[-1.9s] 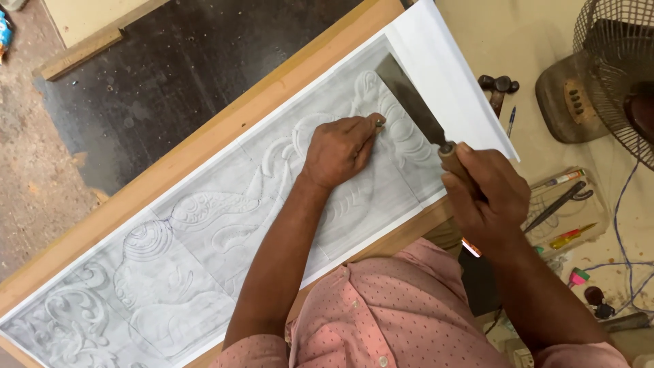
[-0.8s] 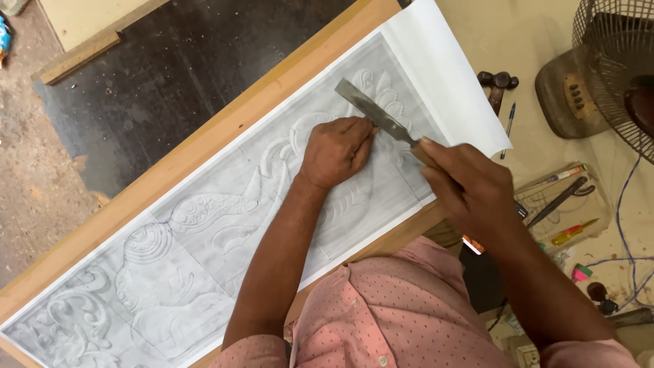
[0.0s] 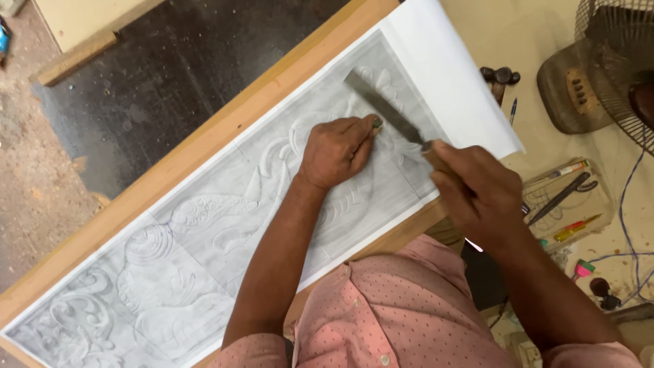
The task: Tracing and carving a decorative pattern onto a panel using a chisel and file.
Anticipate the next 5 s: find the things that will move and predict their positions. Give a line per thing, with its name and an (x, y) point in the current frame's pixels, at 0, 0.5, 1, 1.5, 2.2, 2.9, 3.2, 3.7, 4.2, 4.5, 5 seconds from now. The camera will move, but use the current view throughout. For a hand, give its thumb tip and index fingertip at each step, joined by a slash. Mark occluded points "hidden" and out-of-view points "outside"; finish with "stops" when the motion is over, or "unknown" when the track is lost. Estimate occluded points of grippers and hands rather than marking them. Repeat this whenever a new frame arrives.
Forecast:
wide flat chisel with wooden handle: (412, 133) (404, 137) (413, 140) (429, 154) (415, 153) (422, 156) (432, 159) (428, 158) (426, 153) (428, 155) (437, 157)
small green-topped carving chisel: (377, 124) (378, 133) (382, 133) (387, 138) (389, 149) (387, 145) stops
left hand: (370, 135)/(374, 120) (373, 139)/(377, 129) (379, 140)/(382, 129) (381, 147)/(384, 137) (382, 153)/(385, 146) (381, 153)/(386, 144) (383, 154)/(388, 144) (386, 153)/(385, 150) (385, 150)/(387, 144) stops
right hand: (429, 170)/(431, 140) (425, 175)/(424, 144) (435, 175)/(443, 148) (438, 190)/(444, 160) (438, 189)/(442, 158) (442, 190)/(451, 160) (442, 192)/(452, 162) (440, 192)/(445, 162) (443, 191)/(452, 160) (446, 193)/(456, 162) (452, 196)/(463, 164)

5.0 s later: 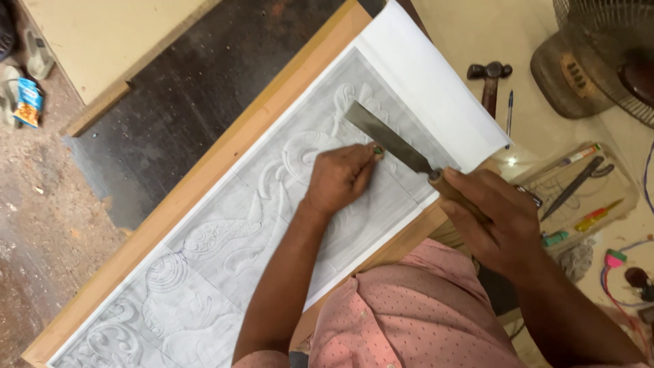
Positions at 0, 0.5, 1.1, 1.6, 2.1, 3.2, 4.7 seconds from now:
wide flat chisel with wooden handle: (421, 165) (431, 145) (396, 144) (369, 133) (425, 125) (404, 131) (362, 130)
small green-topped carving chisel: (377, 151) (351, 144) (352, 124) (354, 131) (346, 119) stops
left hand: (374, 159)/(378, 150) (352, 147)/(353, 153) (353, 131)/(351, 124) (354, 133)/(354, 126) (343, 125)/(343, 130) (348, 128)/(350, 124) (345, 130)/(345, 115)
right hand: (443, 201)/(447, 169) (449, 185)/(457, 151) (420, 179)/(420, 144) (399, 166)/(397, 137) (447, 167)/(449, 130) (429, 169)/(431, 136) (384, 164)/(377, 133)

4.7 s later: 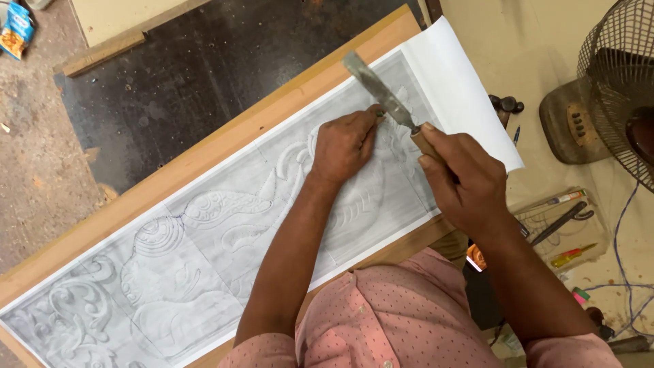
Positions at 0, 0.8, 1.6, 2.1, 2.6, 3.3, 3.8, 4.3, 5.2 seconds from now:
small green-topped carving chisel: (379, 113) (376, 118) (377, 117) (378, 116) (379, 121) (379, 116) (380, 116) (380, 123) (388, 125)
right hand: (419, 157)/(422, 125) (416, 157)/(416, 126) (421, 158)/(424, 129) (427, 163)/(436, 130) (421, 160)/(424, 127) (425, 163)/(431, 127) (425, 161)/(431, 126) (423, 164)/(425, 130) (429, 166)/(431, 136)

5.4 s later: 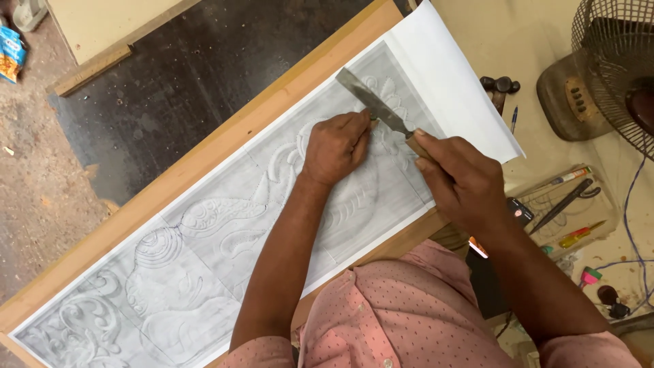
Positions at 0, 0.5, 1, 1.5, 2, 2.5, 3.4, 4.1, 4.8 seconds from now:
wide flat chisel with wooden handle: (399, 125) (397, 128) (416, 130) (412, 130) (424, 134) (439, 152) (426, 157) (428, 165) (428, 167)
small green-topped carving chisel: (373, 121) (374, 125) (378, 122) (381, 122) (369, 122) (393, 148) (390, 147) (391, 152) (393, 154)
left hand: (369, 128)/(372, 117) (371, 129)/(374, 120) (374, 130)/(375, 124) (374, 131)/(378, 121) (371, 127)/(367, 133) (391, 155)/(394, 145) (390, 153)/(393, 145) (387, 158)/(388, 148) (388, 158)/(390, 151)
right hand: (422, 162)/(423, 131) (422, 164)/(427, 135) (427, 166)/(431, 136) (429, 168)/(431, 137) (441, 173)/(446, 142) (458, 188)/(462, 158) (447, 190)/(449, 162) (446, 198)/(451, 171) (447, 201)/(453, 173)

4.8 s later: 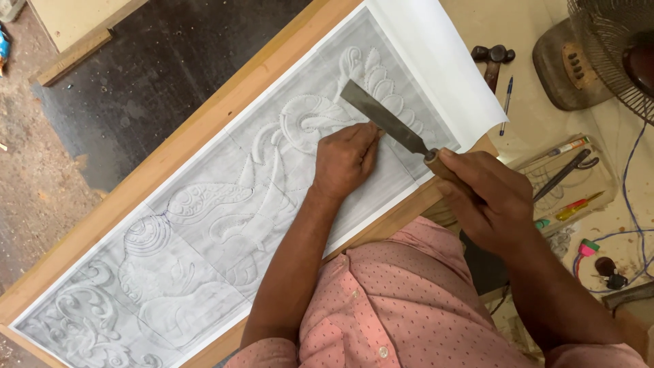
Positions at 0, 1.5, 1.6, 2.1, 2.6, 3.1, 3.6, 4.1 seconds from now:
wide flat chisel with wooden handle: (417, 144) (422, 142) (408, 142) (430, 150) (424, 147) (410, 147) (426, 147) (424, 144)
small green-topped carving chisel: (381, 132) (387, 132) (386, 140) (392, 137) (392, 138) (394, 141) (396, 145) (396, 136)
left hand: (376, 136)/(378, 128) (383, 138)/(385, 131) (384, 140)/(386, 132) (385, 144)/(388, 138) (385, 147)/(389, 135) (387, 148)/(391, 145) (391, 147)/(397, 137) (391, 145)/(395, 139)

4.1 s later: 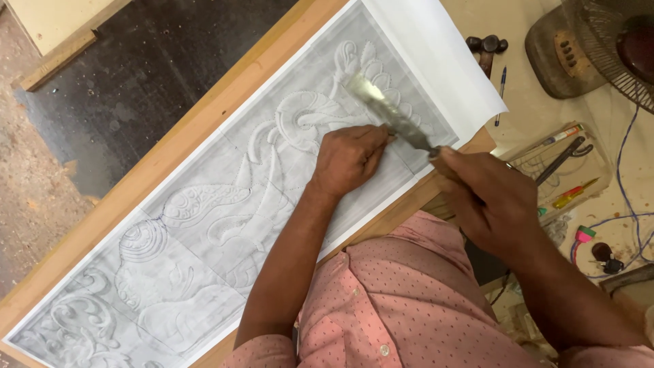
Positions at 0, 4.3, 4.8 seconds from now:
wide flat chisel with wooden handle: (420, 141) (382, 128) (468, 150)
small green-topped carving chisel: (391, 135) (364, 154) hidden
left hand: (386, 144)/(391, 137) outside (209, 312)/(215, 302)
right hand: (436, 178)/(434, 150) (366, 160)/(366, 140) (463, 154)/(473, 138)

